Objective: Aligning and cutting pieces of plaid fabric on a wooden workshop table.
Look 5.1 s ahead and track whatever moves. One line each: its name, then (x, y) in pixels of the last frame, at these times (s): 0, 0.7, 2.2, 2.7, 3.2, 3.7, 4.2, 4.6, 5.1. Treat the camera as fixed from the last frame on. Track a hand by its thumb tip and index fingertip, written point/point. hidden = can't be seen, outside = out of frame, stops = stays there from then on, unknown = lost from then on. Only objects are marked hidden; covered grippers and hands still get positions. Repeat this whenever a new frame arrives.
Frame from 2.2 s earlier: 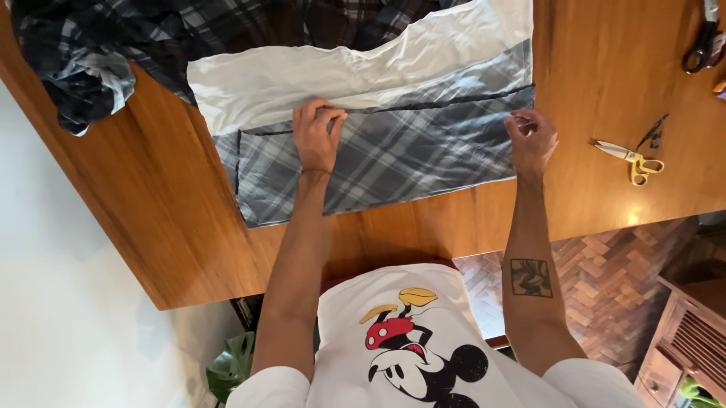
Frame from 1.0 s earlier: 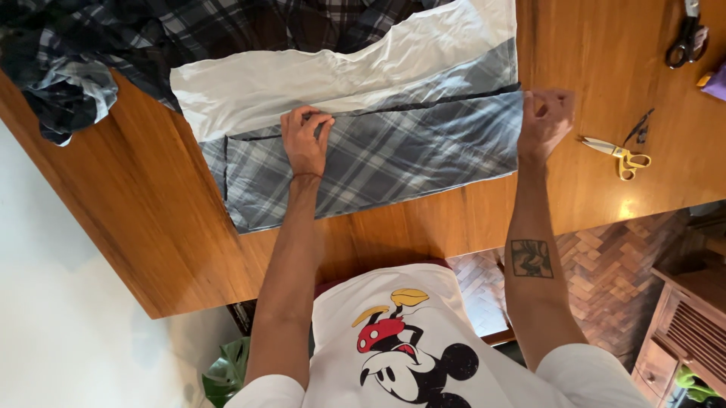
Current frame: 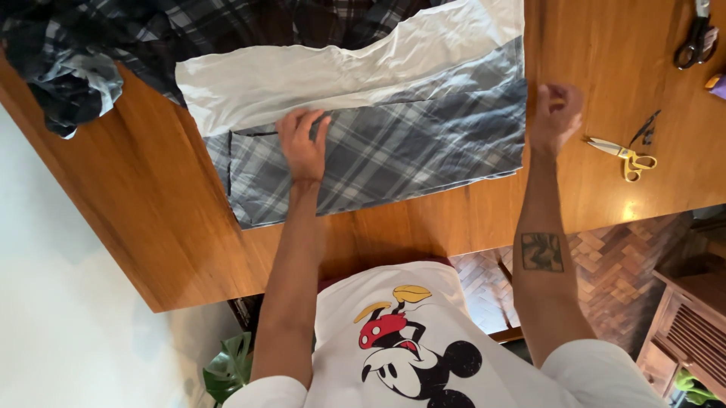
folded gray plaid fabric piece: (374, 154) (363, 152) (347, 145) (351, 147) (349, 146) (353, 148) (373, 152) (385, 151) (389, 159)
left hand: (329, 122)/(322, 114) (285, 226)/(281, 222) (224, 182)/(218, 182) (220, 180)/(214, 182) (220, 184)/(209, 184) (252, 218)/(242, 219) (261, 217)/(256, 222) stops
right hand: (545, 86)/(552, 86) (393, 204)/(390, 198) (228, 131)/(232, 129) (229, 129)/(232, 128) (231, 126)/(230, 122) (368, 188)/(372, 184) (476, 190)/(482, 190) (422, 203)/(429, 195) (345, 218)/(347, 213)

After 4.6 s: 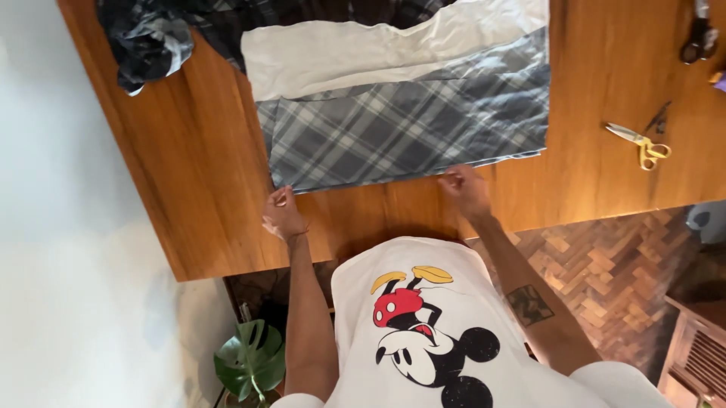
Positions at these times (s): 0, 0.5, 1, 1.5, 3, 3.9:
left hand: (288, 186)/(285, 190) (284, 187)/(283, 190) (283, 189)/(282, 192) (284, 192)/(278, 194) (292, 127)/(283, 121) (279, 119)/(277, 118)
right hand: (442, 180)/(450, 173) (369, 188)/(371, 181) (369, 189)/(372, 182) (370, 188)/(374, 189) (367, 198)/(366, 173) (368, 195)/(368, 176)

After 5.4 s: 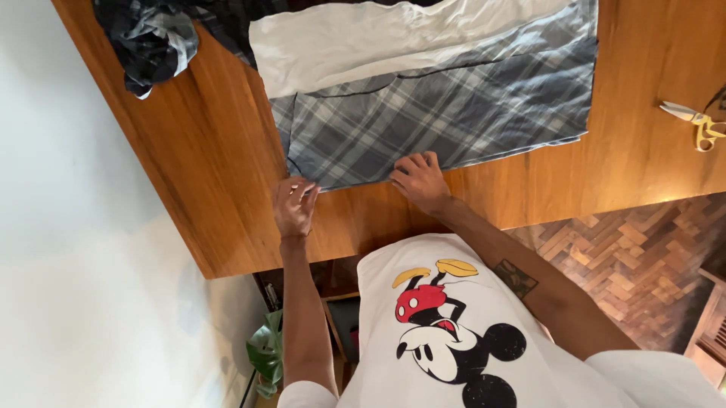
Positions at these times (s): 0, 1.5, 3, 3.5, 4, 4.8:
left hand: (318, 187)/(311, 184) (308, 191)/(304, 189) (299, 187)/(298, 188) (300, 187)/(297, 189) (301, 194)/(299, 193) (316, 183)/(311, 171)
right hand: (394, 183)/(394, 178) (397, 180)/(398, 178) (377, 197)/(387, 166) (386, 174)/(389, 172) (394, 179)/(394, 178) (394, 199)/(389, 182)

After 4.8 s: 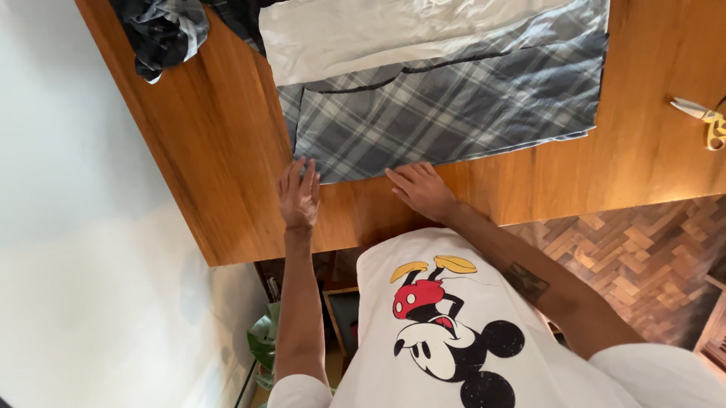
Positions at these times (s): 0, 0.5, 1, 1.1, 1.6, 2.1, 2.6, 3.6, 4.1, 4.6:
folded gray plaid fabric piece: (447, 113) (432, 110) (436, 106) (438, 106) (437, 104) (430, 107) (432, 105) (432, 99) stops
left hand: (315, 174)/(311, 162) (323, 139)/(317, 117) (320, 128)/(311, 106) (320, 128)/(311, 106) (321, 126)/(311, 104) (318, 124)/(305, 104) (319, 125)/(305, 104) (409, 59)/(407, 48) (404, 61)/(400, 59) (400, 59)/(395, 51)
right hand: (394, 191)/(389, 173) (473, 156)/(473, 151) (469, 151)/(471, 148) (470, 152)/(472, 149) (503, 139)/(505, 136) (573, 116)/(574, 125) (578, 117)/(583, 126) (583, 40)/(596, 37) (593, 36)/(600, 36) (597, 36)/(602, 36)

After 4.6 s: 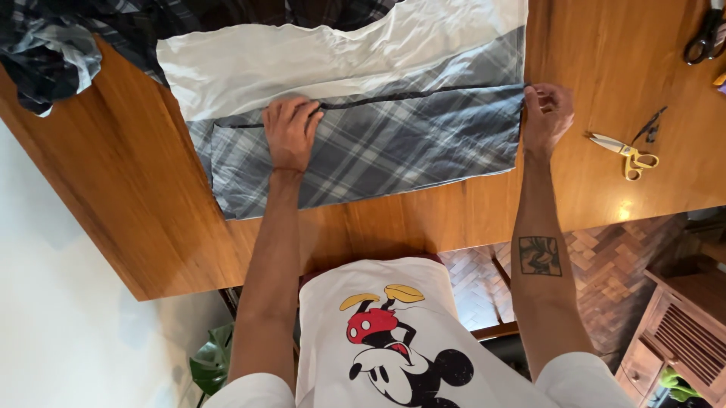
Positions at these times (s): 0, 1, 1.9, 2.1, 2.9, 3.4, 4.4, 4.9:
left hand: (323, 114)/(316, 107) (324, 113)/(318, 103) (323, 106)/(317, 104) (322, 109)/(317, 105) (368, 205)/(367, 200) (364, 206)/(364, 203) (360, 210)/(358, 208) (361, 214)/(362, 204)
right hand: (529, 88)/(534, 88) (537, 95)/(541, 97) (541, 87)/(543, 88) (539, 82)/(541, 84) (495, 180)/(499, 174) (485, 181)/(489, 178) (493, 184)/(493, 183) (484, 188)/(488, 182)

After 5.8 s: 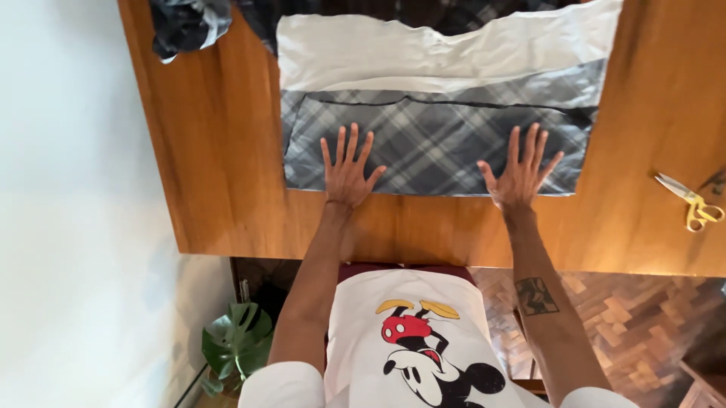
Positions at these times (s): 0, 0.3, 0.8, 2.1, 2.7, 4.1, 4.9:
yellow-handled scissors: (693, 201) (693, 201) (693, 201) (706, 251) (715, 313) outside (720, 128)
left hand: (385, 167)/(370, 133) (376, 164)/(358, 130) (365, 160)/(348, 130) (402, 269)/(396, 262) (590, 238)/(590, 224) (646, 181)/(639, 178) (680, 142)/(644, 138)
right hand: (479, 160)/(517, 129) (475, 157)/(516, 125) (568, 213)/(599, 203) (685, 254)/(710, 244) (696, 305)/(670, 294) outside outside

